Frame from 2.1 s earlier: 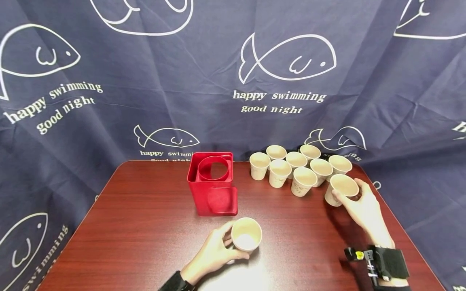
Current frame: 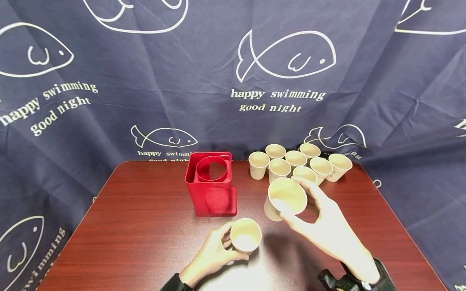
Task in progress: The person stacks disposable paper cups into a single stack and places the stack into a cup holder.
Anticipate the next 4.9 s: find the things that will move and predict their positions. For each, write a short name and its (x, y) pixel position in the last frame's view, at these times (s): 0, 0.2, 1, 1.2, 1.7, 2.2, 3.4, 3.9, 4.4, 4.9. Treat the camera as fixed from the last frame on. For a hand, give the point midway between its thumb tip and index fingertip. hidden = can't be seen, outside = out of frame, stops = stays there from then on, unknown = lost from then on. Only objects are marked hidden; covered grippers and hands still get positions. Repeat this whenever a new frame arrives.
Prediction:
paper cup: hidden (275, 205) (252, 223) (250, 225) (248, 229) (246, 232) stops

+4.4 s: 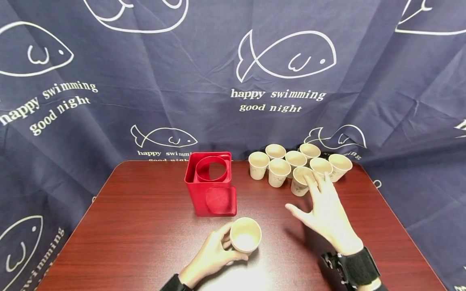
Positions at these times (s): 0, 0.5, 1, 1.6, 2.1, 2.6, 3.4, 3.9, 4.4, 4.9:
paper cup: (301, 181) (301, 181) (303, 180) (304, 182) (299, 187) (287, 192) (257, 212) (248, 226) (246, 231) (246, 234)
right hand: (292, 190) (305, 183) (305, 179) (306, 179) (301, 185) (289, 190) (260, 212) (247, 226) (244, 233) (242, 238)

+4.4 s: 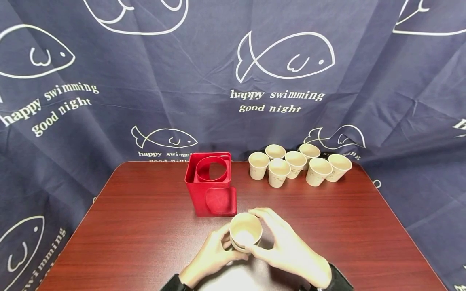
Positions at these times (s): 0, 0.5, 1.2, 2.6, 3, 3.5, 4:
right hand: (244, 232) (242, 238) (261, 235) (338, 162) (342, 159) stops

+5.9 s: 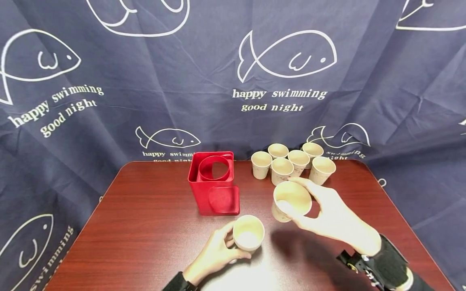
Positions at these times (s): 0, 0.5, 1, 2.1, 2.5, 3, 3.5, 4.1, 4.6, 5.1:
paper cup: hidden (259, 216) (250, 226) (248, 230) stops
paper cup: (322, 171) (322, 171) (322, 171) (322, 171) (322, 171) (322, 171) (322, 171) (321, 169) (322, 172) (315, 181)

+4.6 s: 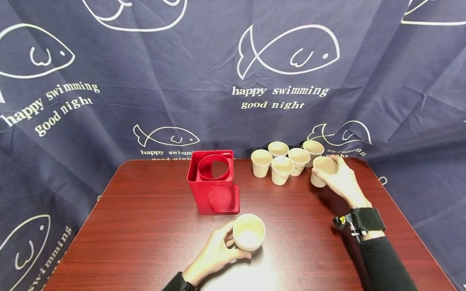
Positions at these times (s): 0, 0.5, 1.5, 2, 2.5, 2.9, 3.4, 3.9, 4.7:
paper cup: (323, 171) (317, 180) (257, 219) (253, 224) (250, 228) stops
right hand: (323, 163) (312, 174) (251, 223) unknown

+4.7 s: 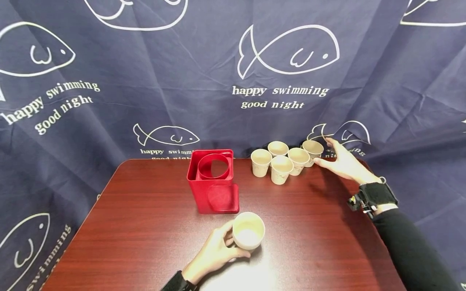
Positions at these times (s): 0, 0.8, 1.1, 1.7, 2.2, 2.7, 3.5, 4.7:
paper cup: (312, 152) (312, 151) (311, 151) (312, 152) (312, 152) (317, 158) (330, 178) (307, 198)
right hand: (320, 149) (315, 149) (315, 149) (317, 148) (315, 149) (322, 155) (335, 177) (310, 199)

